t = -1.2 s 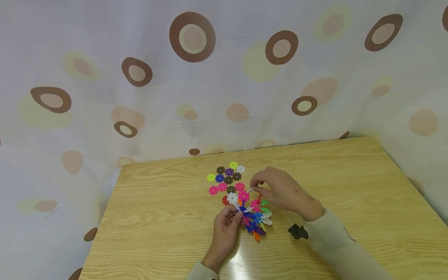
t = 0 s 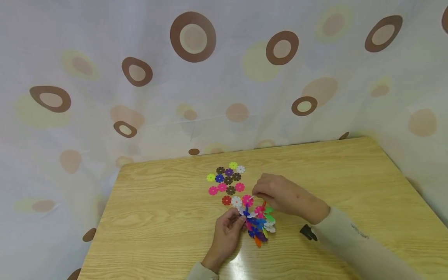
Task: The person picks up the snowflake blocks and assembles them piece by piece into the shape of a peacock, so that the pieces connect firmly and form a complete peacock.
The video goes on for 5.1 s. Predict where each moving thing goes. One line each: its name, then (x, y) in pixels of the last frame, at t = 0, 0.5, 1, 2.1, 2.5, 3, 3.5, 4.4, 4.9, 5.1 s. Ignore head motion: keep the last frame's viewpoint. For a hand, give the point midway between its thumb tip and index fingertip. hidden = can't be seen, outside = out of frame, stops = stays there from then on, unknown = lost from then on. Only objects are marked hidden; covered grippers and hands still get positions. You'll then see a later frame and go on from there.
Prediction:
multicolored snowflake block assembly: (255, 220) (254, 217) (247, 211) (248, 212) stops
pink snowflake block: (240, 187) (240, 187) (240, 187) (253, 190) (249, 181) (245, 187) stops
left hand: (250, 215) (248, 212) (242, 209) stops
right hand: (259, 194) (261, 191) (254, 179) (258, 187) (255, 178) (251, 184) (250, 185) (251, 186) (250, 167) (246, 170)

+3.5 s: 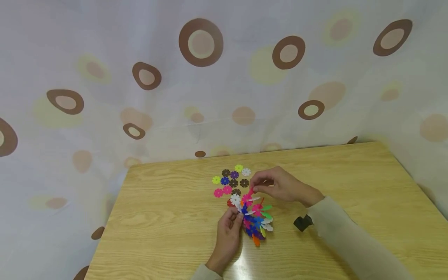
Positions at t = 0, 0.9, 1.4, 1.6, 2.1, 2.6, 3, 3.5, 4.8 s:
white snowflake block: (255, 198) (257, 198) (257, 194) (257, 194) (258, 195) (259, 195) (261, 198) (262, 200) (264, 203)
pink snowflake block: (251, 191) (252, 192) (252, 189) (252, 190) (253, 189) (254, 190) (256, 192) (258, 194) (261, 196)
white snowflake block: (246, 172) (246, 172) (246, 172) (246, 171) (259, 183) (262, 186) (253, 180) (252, 190) (253, 194)
right hand: (256, 188) (257, 189) (256, 170) (252, 173) (260, 183) (265, 182) (258, 179) (256, 184) (258, 189)

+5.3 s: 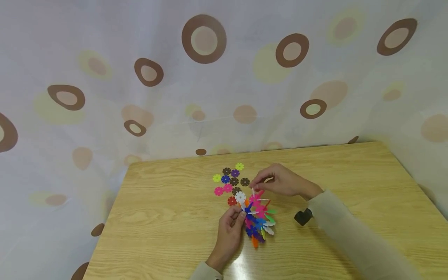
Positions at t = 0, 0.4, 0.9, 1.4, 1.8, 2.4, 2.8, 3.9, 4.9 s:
white snowflake block: (264, 200) (263, 199) (263, 199) (263, 199) (264, 199) (263, 198) (269, 207) (271, 210) (271, 213)
pink snowflake block: (260, 193) (259, 191) (259, 192) (259, 192) (260, 191) (260, 191) (266, 200) (269, 203) (269, 205)
white snowflake block: (253, 191) (252, 190) (252, 190) (252, 190) (252, 189) (251, 189) (259, 196) (262, 198) (262, 199)
orange snowflake block: hidden hidden hidden hidden hidden (255, 180) (246, 188) (248, 190) (248, 193)
right hand: (257, 186) (253, 190) (251, 202) (252, 199) (255, 199) (259, 177) (252, 181) (253, 185) (252, 187)

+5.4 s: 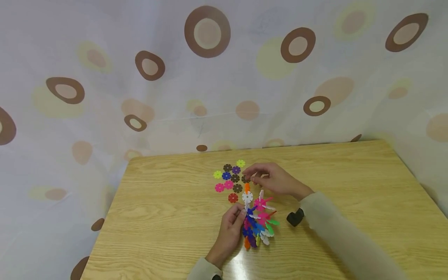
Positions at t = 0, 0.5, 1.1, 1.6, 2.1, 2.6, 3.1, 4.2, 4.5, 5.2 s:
white snowflake block: (262, 194) (262, 195) (262, 194) (262, 194) (262, 194) (262, 194) (265, 198) (265, 200) (262, 195) (253, 188)
orange snowflake block: (247, 187) (247, 188) (247, 187) (247, 188) (247, 188) (247, 188) (248, 192) (247, 193) (246, 190) (236, 191)
brown snowflake block: (245, 179) (246, 178) (257, 186) (257, 191) (255, 187) (255, 190) (255, 194) (253, 196) (252, 191) (242, 189)
right hand: (252, 176) (249, 178) (257, 184) (262, 187) (262, 183) (263, 186) (262, 190) (259, 191) (259, 184) (267, 180)

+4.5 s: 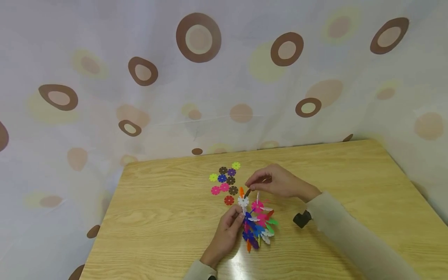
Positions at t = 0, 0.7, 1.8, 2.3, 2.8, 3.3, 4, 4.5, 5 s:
multicolored snowflake block assembly: (256, 224) (255, 214) (257, 216) (259, 225) stops
white snowflake block: (258, 196) (248, 190) hidden hidden hidden hidden hidden hidden hidden
orange snowflake block: (242, 191) (232, 193) (232, 219) (233, 233) stops
brown snowflake block: (248, 192) (237, 190) (234, 213) (235, 227) stops
yellow snowflake block: (236, 166) (236, 166) (236, 166) (236, 166) (236, 166) (236, 166) (236, 166) (246, 173) (251, 181)
left hand: (249, 212) (250, 212) (261, 224) (267, 239) (253, 237) (229, 196) (232, 196) (233, 199) (232, 200)
right hand: (254, 185) (262, 181) (267, 201) (271, 202) (276, 189) (254, 170) (240, 167) (248, 172) (257, 179)

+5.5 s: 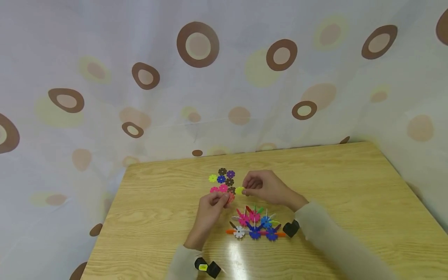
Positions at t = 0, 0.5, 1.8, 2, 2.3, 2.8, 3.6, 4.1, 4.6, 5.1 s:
yellow snowflake block: (239, 191) (239, 195) (229, 187) (234, 190) (232, 187) (230, 187) (227, 186) (227, 187) (230, 187) (231, 191)
purple snowflake block: (230, 174) (230, 174) (230, 174) (230, 174) (232, 175) (241, 178) (241, 190) (238, 198) (241, 200) (243, 202)
left hand: (235, 195) (236, 197) (237, 196) (239, 197) (236, 196) (236, 195) (233, 194) (235, 194) (239, 197) (243, 201)
right hand: (248, 189) (247, 195) (237, 169) (235, 171) (235, 175) (243, 179) (250, 190) (247, 199) (247, 203) (249, 204)

